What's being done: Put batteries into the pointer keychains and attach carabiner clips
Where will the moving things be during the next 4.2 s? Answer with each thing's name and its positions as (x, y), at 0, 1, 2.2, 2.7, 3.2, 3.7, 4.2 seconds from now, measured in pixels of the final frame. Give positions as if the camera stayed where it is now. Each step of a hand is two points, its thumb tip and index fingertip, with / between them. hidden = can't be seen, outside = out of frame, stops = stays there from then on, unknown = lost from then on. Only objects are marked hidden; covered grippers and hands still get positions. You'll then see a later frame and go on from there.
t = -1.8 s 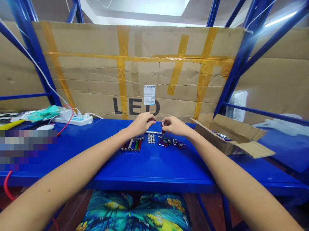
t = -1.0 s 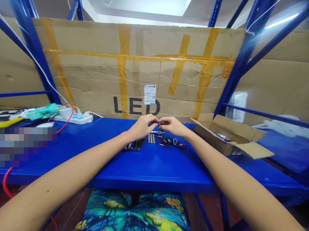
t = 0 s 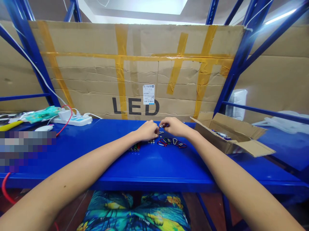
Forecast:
red pointer keychain: (162, 126) (164, 126) (160, 127) (159, 128) (158, 126) (158, 121) (157, 123)
silver pointer end cap: hidden hidden (142, 137) (148, 130) (153, 123) (154, 120) (154, 123)
left hand: (156, 135)/(157, 136) (158, 134)/(161, 136) (144, 130)/(145, 132) (142, 134)/(141, 136) (152, 124)/(154, 125) (155, 121)/(154, 121) (155, 122)/(155, 124)
right hand: (167, 128)/(160, 129) (169, 128)/(162, 129) (163, 130)/(158, 130) (161, 131)/(155, 131) (161, 129)/(156, 130) (161, 125)/(154, 121) (159, 124)/(159, 124)

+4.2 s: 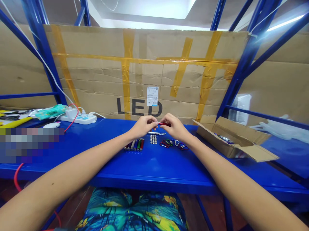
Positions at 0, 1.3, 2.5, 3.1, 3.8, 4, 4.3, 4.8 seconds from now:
red pointer keychain: (161, 124) (161, 124) (162, 124) (156, 117) (149, 120) (155, 122) stops
carabiner clip: hidden hidden hidden hidden (164, 135) (163, 130) (162, 124) (162, 124)
silver pointer end cap: (157, 124) (160, 123) (160, 123) (152, 115) (154, 118) (159, 123) stops
left hand: (159, 123)/(158, 125) (160, 124)/(160, 126) (159, 125)/(159, 126) (151, 114)/(151, 114) (155, 116)/(155, 115) (160, 126)/(162, 123) (160, 124)/(158, 123) (160, 125)/(159, 125)
right hand: (162, 125)/(162, 125) (162, 123)/(161, 128) (160, 124)/(163, 127) (162, 132)/(168, 136) (163, 136)/(163, 137) (162, 129)/(163, 129) (161, 123)/(163, 124) (160, 123)/(166, 124)

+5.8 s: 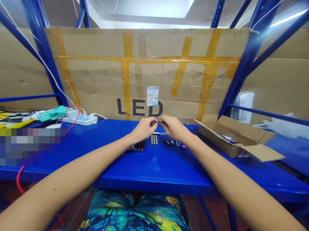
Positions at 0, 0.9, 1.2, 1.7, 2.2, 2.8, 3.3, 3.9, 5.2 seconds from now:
carabiner clip: (161, 123) (165, 131) (166, 131) (167, 132) (168, 132) (168, 131) (169, 132) hidden hidden
left hand: (157, 125)/(159, 125) (160, 126)/(161, 124) (162, 126)/(162, 123) (145, 105)/(157, 117) (145, 105)/(158, 117) stops

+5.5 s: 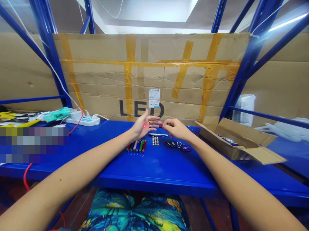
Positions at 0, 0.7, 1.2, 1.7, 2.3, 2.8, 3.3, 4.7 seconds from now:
red pointer keychain: (160, 126) (157, 125) (157, 131) (157, 133) stops
red pointer keychain: (144, 146) (144, 146) (144, 146) (144, 146) (144, 146) (144, 146) (144, 147) (168, 149)
carabiner clip: hidden (168, 126) (166, 132) (165, 134) (165, 135) (165, 135) hidden hidden
silver pointer end cap: hidden (162, 125) (162, 132) (160, 134) (160, 134) (159, 134) hidden hidden
left hand: (149, 109)/(160, 119) (155, 125)/(156, 124) (153, 129)/(154, 130) (152, 132)/(155, 132) (152, 133)/(154, 134) (147, 133)/(148, 134) (146, 140)/(145, 140) (151, 144)/(153, 144)
right hand: (163, 126)/(164, 130) (165, 128)/(166, 125) (166, 131)/(163, 132) (165, 134)/(162, 135) (164, 135)/(161, 136) (164, 133)/(161, 133) (150, 147)/(143, 148) (170, 151)/(168, 150)

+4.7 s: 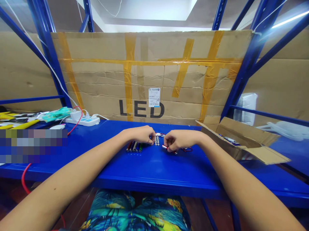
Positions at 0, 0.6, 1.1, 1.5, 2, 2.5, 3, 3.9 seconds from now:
red pointer keychain: (168, 149) (166, 131) (166, 127) (164, 128) stops
silver button battery: hidden hidden (153, 143) (153, 143) (153, 143) (153, 143) (155, 138) (160, 127)
left hand: (151, 143)/(153, 144) (148, 141)/(151, 142) (151, 138)/(151, 139) (160, 127)/(161, 127) (160, 128)/(162, 129) (151, 142)/(154, 145) (149, 141)/(153, 145) (160, 129)/(161, 131)
right hand: (171, 151)/(168, 150) (166, 137)/(166, 136) (165, 131)/(161, 129) (162, 134)/(160, 133) (165, 133)/(162, 132) (165, 135)/(161, 135) (165, 135)/(161, 135) (162, 134)/(162, 134)

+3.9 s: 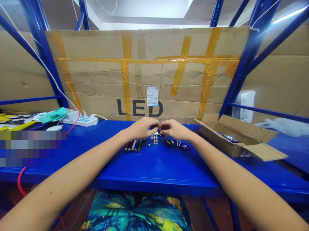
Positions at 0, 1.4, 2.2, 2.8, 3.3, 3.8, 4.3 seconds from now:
silver button battery: (149, 144) (159, 129) hidden hidden hidden hidden hidden
left hand: (158, 128)/(160, 130) (157, 130)/(158, 131) (143, 137)/(145, 139) (155, 124)/(158, 124) (157, 122)/(158, 121) (158, 122)/(158, 118) (159, 123)/(160, 119)
right hand: (161, 133)/(161, 133) (162, 135)/(160, 135) (161, 134)/(158, 134) (163, 129)/(157, 131) (161, 127)/(161, 124) (161, 124)/(161, 127) (161, 126)/(163, 126)

